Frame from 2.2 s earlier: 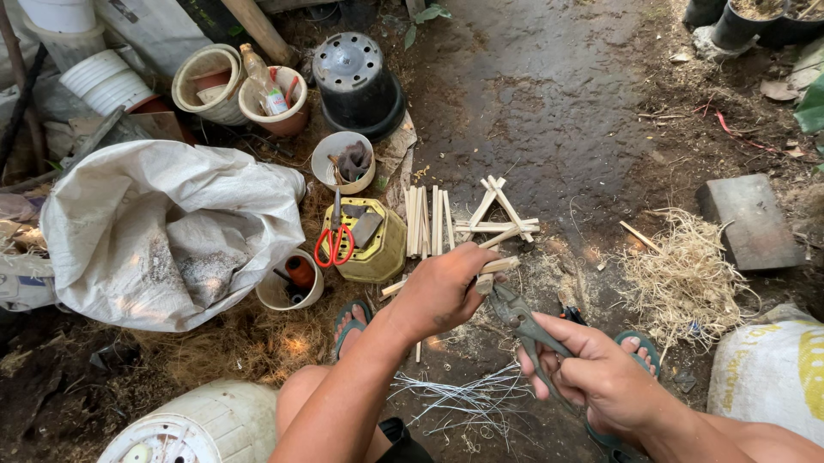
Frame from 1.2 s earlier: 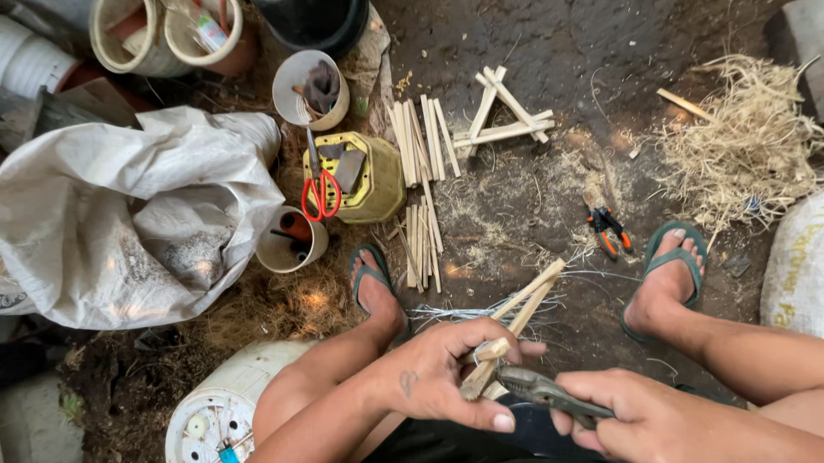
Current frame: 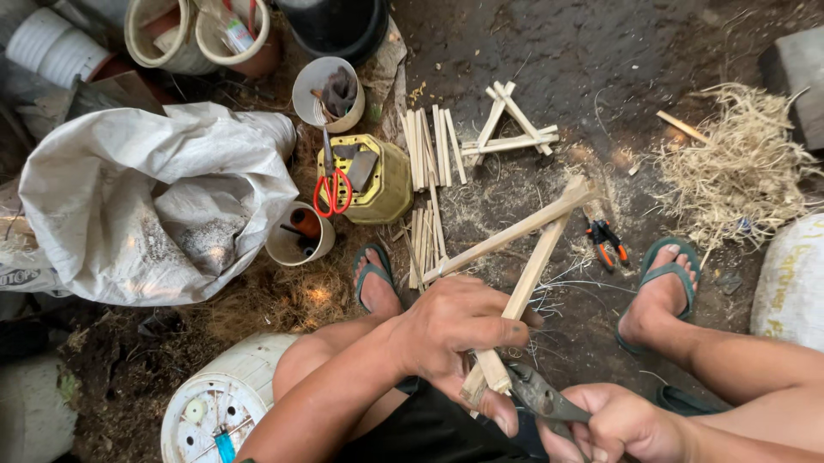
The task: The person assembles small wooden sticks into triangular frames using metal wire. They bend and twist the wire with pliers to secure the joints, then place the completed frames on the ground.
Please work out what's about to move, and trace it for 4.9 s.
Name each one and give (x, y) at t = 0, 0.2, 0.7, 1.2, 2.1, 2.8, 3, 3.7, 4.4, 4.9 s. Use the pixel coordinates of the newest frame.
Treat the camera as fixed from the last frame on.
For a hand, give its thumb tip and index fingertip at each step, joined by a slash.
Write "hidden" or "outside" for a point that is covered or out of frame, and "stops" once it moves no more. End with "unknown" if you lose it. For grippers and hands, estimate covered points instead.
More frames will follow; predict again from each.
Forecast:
gray metal pliers: (547, 404) (543, 371) (537, 313) (525, 319) (536, 347) (531, 335) (541, 308) (527, 316) stops
partly wired wooden stick frame: (515, 277) (509, 252) (480, 229) (476, 234) (480, 239) (472, 230) (469, 225) (473, 229) (473, 226) (463, 221)
left hand: (504, 429)/(520, 341) (503, 396)/(516, 312) (495, 350)/(494, 280) (504, 350)/(494, 281) (509, 372)/(498, 291) (496, 349)/(494, 273) (490, 361)/(489, 260) (500, 356)/(494, 267) (505, 356)/(496, 269) (516, 348)/(494, 260)
right hand: (599, 460)/(577, 458) (589, 428)/(557, 431) (577, 356)/(530, 293) (566, 352)/(514, 283) (560, 380)/(533, 381) (558, 376)/(519, 371) (570, 348)/(530, 340) (565, 354)/(526, 349) (561, 354)/(511, 316) (562, 346)/(511, 282)

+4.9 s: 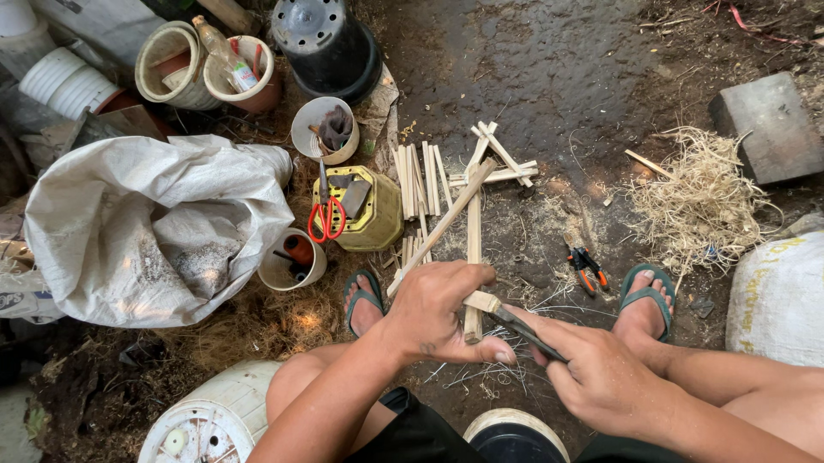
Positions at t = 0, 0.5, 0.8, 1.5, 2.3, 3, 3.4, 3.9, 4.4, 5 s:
gray metal pliers: (525, 332) (522, 342) (528, 373) (532, 327) (526, 331) (525, 340) (533, 368) (527, 335) (518, 335) (530, 345)
partly wired wooden stick frame: (461, 242) (468, 249) (478, 253) (464, 245) (455, 254) (464, 255) (481, 259) (477, 255) (465, 255) (461, 254)
left hand: (512, 359)/(490, 279) (493, 346)/(487, 288) (492, 368)/(493, 300) (491, 338)/(487, 283) (502, 347)/(486, 285) (500, 345)/(489, 290) (497, 367)/(496, 307) (487, 351)/(493, 294) (501, 352)/(490, 293) (509, 352)/(490, 290)
right hand: (555, 363)/(506, 302) (551, 366)/(511, 329) (562, 421)/(531, 411) (561, 366)/(510, 325) (552, 366)/(510, 294) (554, 368)/(509, 315) (562, 414)/(513, 393) (555, 376)/(507, 348) (558, 376)/(516, 305) (563, 380)/(511, 307)

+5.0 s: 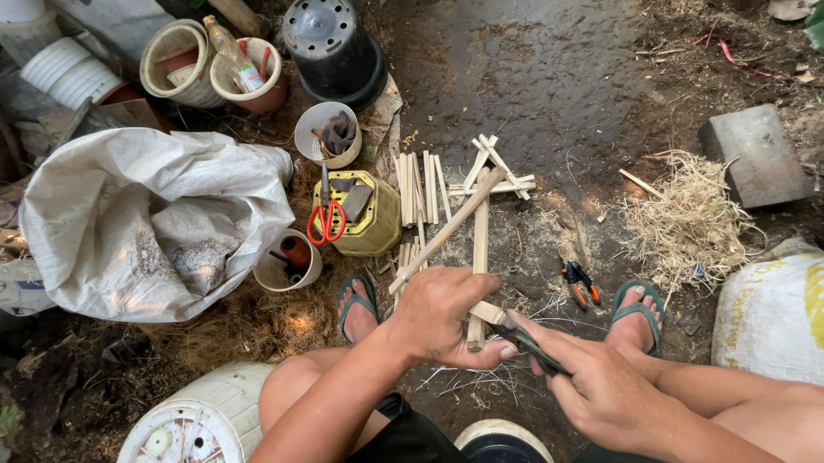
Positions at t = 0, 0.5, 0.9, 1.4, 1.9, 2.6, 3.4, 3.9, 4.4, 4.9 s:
gray metal pliers: (528, 343) (525, 370) (524, 357) (523, 336) (523, 341) (526, 354) (513, 263) (515, 264) (521, 312) (514, 277)
partly wired wooden stick frame: (466, 252) (486, 259) (489, 258) (476, 256) (477, 254) (493, 252) (475, 220) (469, 225) (492, 218) (470, 227)
left hand: (510, 347)/(493, 287) (487, 362)/(497, 307) (486, 347)/(499, 298) (499, 349)/(493, 294) (499, 349)/(494, 295) (483, 333)/(500, 295) (480, 216)/(488, 232) (488, 224)/(488, 239) (478, 251)/(501, 243) (486, 227)/(486, 241)
right hand: (559, 378)/(511, 306) (555, 416)/(510, 401) (556, 396)/(507, 369) (562, 370)/(514, 309) (559, 370)/(508, 310) (552, 388)/(496, 363) (549, 298)/(504, 235) (537, 291)/(503, 232) (542, 342)/(485, 309) (544, 311)/(511, 245)

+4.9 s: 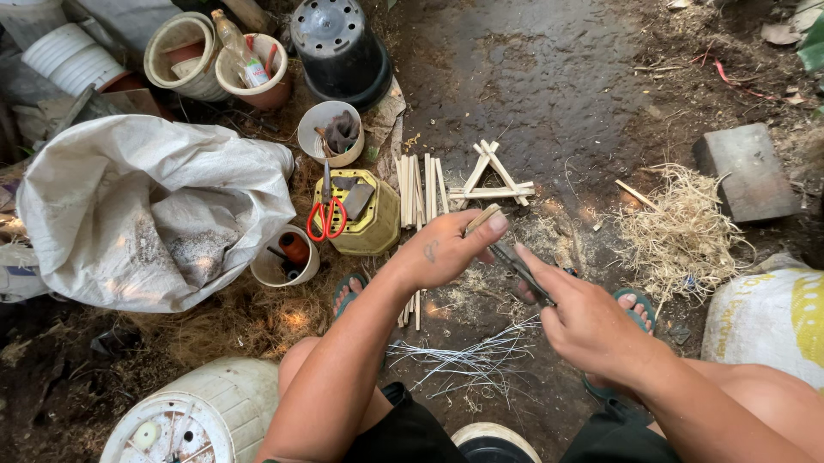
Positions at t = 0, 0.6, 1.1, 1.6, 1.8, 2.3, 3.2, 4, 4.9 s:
gray metal pliers: (521, 274) (517, 271) (539, 337) (536, 322) (523, 299) (515, 304) (525, 330) (528, 346) (520, 268)
partly wired wooden stick frame: (482, 223) (481, 226) (503, 226) (484, 228) (480, 228) (475, 232) (484, 234) (508, 237) (449, 317)
left hand: (499, 222)/(495, 238) (501, 228)/(494, 243) (496, 290)/(516, 253) (487, 321)/(497, 263) (493, 322)/(496, 261) (500, 328)/(492, 265) (492, 332)/(497, 274) (484, 310)/(508, 269) (467, 224)/(489, 261)
right hand: (550, 309)/(520, 243) (540, 302)/(512, 250) (561, 363)/(507, 332) (561, 357)/(518, 303) (558, 341)/(527, 274) (549, 333)/(518, 278) (551, 350)/(533, 347) (546, 391)/(489, 361) (567, 296)/(536, 249)

